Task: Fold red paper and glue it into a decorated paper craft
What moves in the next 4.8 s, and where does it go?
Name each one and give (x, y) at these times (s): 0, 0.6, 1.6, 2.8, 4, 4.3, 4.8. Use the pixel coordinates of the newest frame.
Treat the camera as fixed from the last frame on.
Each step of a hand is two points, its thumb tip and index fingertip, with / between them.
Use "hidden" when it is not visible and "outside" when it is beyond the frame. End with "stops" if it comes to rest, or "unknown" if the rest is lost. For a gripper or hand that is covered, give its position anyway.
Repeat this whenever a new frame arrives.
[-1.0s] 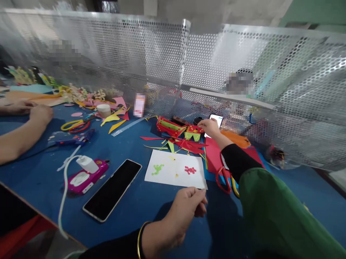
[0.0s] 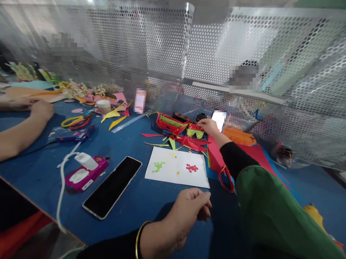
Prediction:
left hand: (214, 192)/(209, 207) (214, 190)/(201, 196) (207, 141)/(204, 157) (164, 129)/(164, 124) (164, 123)/(164, 120) (163, 125)/(163, 121) (160, 125)/(163, 121)
right hand: (196, 125)/(198, 122) (214, 122)/(215, 123) (230, 200)/(235, 219) (211, 207)/(217, 218) (211, 207)/(215, 220) (209, 207)/(214, 220) (207, 208)/(213, 222)

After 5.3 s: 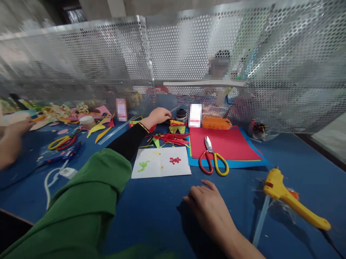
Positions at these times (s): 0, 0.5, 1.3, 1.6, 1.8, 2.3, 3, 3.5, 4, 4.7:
small red and green paper craft: (177, 127) (178, 128) (179, 127) (180, 127) (180, 128) (176, 120) (171, 123) (168, 125) stops
left hand: (167, 118)/(169, 116) (178, 125)/(178, 121) (178, 125)/(178, 120) unknown
right hand: (187, 193)/(192, 202) (187, 194)/(192, 202) (185, 198)/(190, 203) (184, 198)/(191, 203) (184, 198)/(191, 203) (184, 198)/(190, 204) (184, 198)/(190, 204) (190, 192)/(194, 196) (216, 177)/(219, 179) (207, 161)/(213, 156)

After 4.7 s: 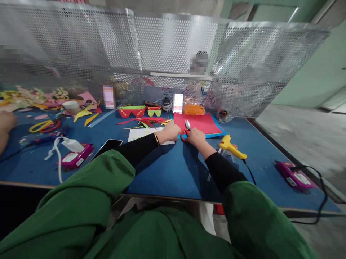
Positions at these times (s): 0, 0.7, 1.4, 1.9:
scissors with red and yellow handles: (187, 131) (194, 159) (184, 160) (184, 160)
red paper sheet: hidden hidden (192, 128) (186, 125)
right hand: (186, 136)/(190, 133) (201, 168)/(198, 156) (192, 144)/(194, 140) (189, 136)/(190, 131)

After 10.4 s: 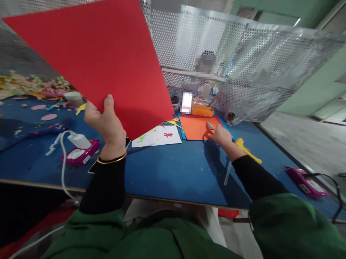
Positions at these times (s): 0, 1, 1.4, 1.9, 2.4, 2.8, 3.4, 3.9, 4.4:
red paper sheet: (105, 65) (192, 187) (180, 183) (173, 175) (171, 167) (174, 167) (172, 165) stops
yellow hot glue gun: (245, 150) (245, 150) (245, 150) (245, 150) (245, 150) (245, 150) (245, 150) (240, 146) (255, 145)
left hand: (109, 99)/(102, 91) (172, 193)/(183, 187) (160, 193)/(171, 190) (162, 196)/(167, 190) (168, 181)/(165, 179) (180, 173)/(167, 186) (175, 168)/(167, 177) stops
right hand: (209, 133)/(212, 129) (230, 194)/(240, 176) (217, 194)/(204, 187) (215, 193)/(204, 189) (209, 182)/(206, 176) (207, 192)/(204, 185) (248, 163)/(254, 155) (239, 157)/(245, 147) (253, 156)/(261, 144)

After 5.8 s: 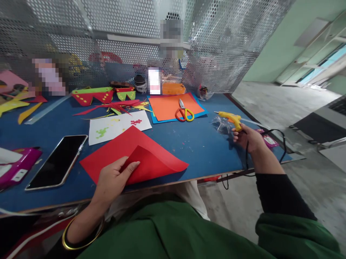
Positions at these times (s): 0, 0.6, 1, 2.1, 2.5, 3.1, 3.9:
red paper sheet: (134, 158) (135, 158) (134, 152) (153, 136) (147, 142) (156, 144) (163, 138)
left hand: (139, 161)/(134, 168) (140, 161)/(134, 171) (139, 158)/(135, 166) (133, 130)/(136, 145) (94, 99)/(92, 104) (167, 157)/(169, 154) (163, 137)/(158, 137)

